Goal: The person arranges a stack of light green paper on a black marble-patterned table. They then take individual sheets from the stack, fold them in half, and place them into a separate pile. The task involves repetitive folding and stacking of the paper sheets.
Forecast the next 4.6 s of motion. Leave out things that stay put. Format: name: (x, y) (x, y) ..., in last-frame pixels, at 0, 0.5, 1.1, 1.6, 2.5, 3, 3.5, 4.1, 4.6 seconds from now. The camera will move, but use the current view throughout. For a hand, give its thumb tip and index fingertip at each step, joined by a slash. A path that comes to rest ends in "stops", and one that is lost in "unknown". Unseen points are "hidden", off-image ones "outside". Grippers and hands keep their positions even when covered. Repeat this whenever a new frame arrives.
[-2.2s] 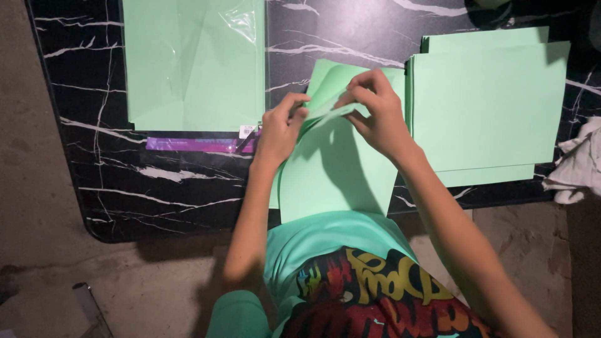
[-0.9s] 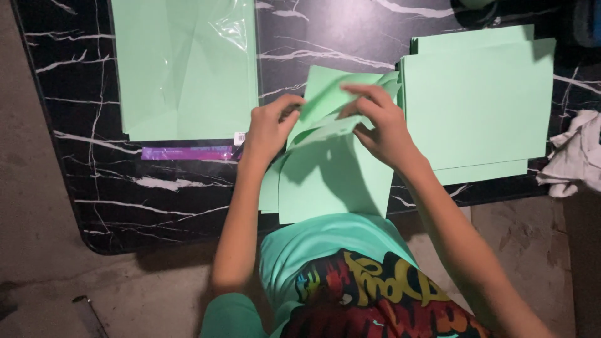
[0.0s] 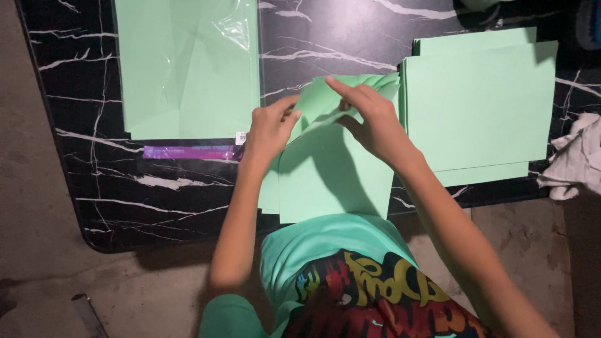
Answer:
left hand: (300, 113)/(299, 95) (310, 109)/(298, 93) (306, 119)/(313, 96) (311, 109)/(301, 99) (304, 115)/(306, 97) (309, 117)/(306, 105) (315, 124)/(311, 107) (313, 119)/(310, 108) (314, 117)/(310, 102)
right hand: (339, 123)/(326, 80) (354, 131)/(337, 119) (329, 117)/(321, 84) (359, 140)/(347, 130) (331, 124)/(325, 102) (328, 120)/(326, 99) (346, 128)/(341, 116) (345, 128)/(330, 88) (353, 130)/(345, 119)

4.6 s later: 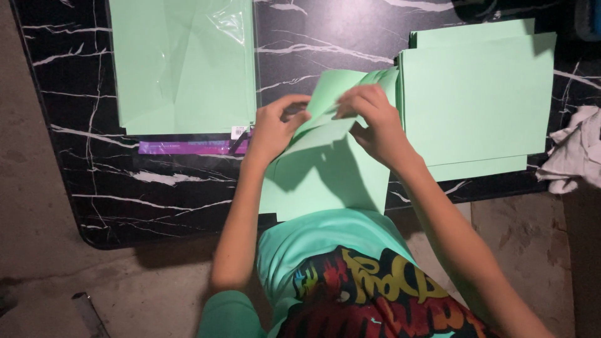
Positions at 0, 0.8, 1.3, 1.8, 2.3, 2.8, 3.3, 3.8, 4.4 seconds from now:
left hand: (313, 114)/(309, 99) (303, 121)/(307, 84) (312, 110)/(303, 88) (301, 111)/(299, 89) (301, 125)/(310, 81) (313, 111)/(301, 84) (303, 121)/(308, 81) (309, 110)/(299, 83) (302, 130)/(299, 80)
right hand: (352, 126)/(343, 115) (326, 118)/(318, 82) (349, 133)/(342, 121) (342, 125)/(342, 107) (328, 116)/(329, 102) (352, 138)/(348, 129) (331, 123)/(328, 80) (350, 137)/(348, 125) (325, 126)/(322, 78)

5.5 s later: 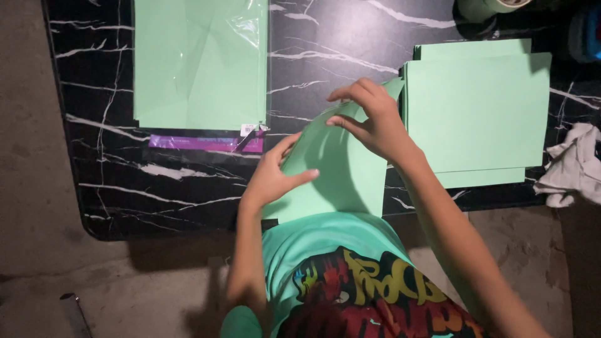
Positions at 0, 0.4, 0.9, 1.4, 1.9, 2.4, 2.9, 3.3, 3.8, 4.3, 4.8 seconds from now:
stack of light green paper sheets: (336, 156) (343, 145) (364, 95) (370, 105) (376, 108) (398, 132) (402, 106) (402, 107) (394, 121) (402, 107) (408, 104)
left hand: (315, 173)/(304, 133) (298, 148)/(296, 142) (290, 124)/(256, 107) (319, 117)/(308, 97) (327, 127)/(301, 73) (299, 122)/(310, 85) (321, 97)/(324, 75) (317, 102)/(324, 76) (286, 93)/(297, 68) (359, 102)/(315, 74) (319, 115)/(309, 79)
right hand: (328, 124)/(333, 99) (375, 113)/(447, 56) (416, 118)/(423, 103) (409, 124)/(416, 114) (407, 126)/(429, 103) (538, 163)/(478, 105) (522, 127)/(473, 102) (530, 115)/(470, 103) (535, 114)/(486, 96) (455, 102)/(472, 95) (469, 115)/(495, 95)

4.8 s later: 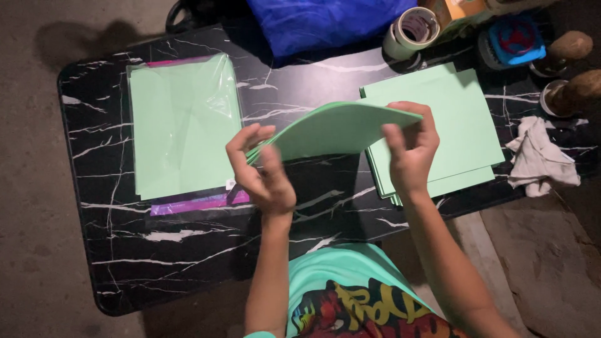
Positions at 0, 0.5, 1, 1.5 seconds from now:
left hand: (266, 147)/(256, 127) (255, 144)/(272, 130) (260, 154)/(278, 134) (297, 148)/(286, 126)
right hand: (380, 127)/(394, 110) (406, 115)/(387, 115) (368, 134)/(361, 128) (367, 136)/(361, 135)

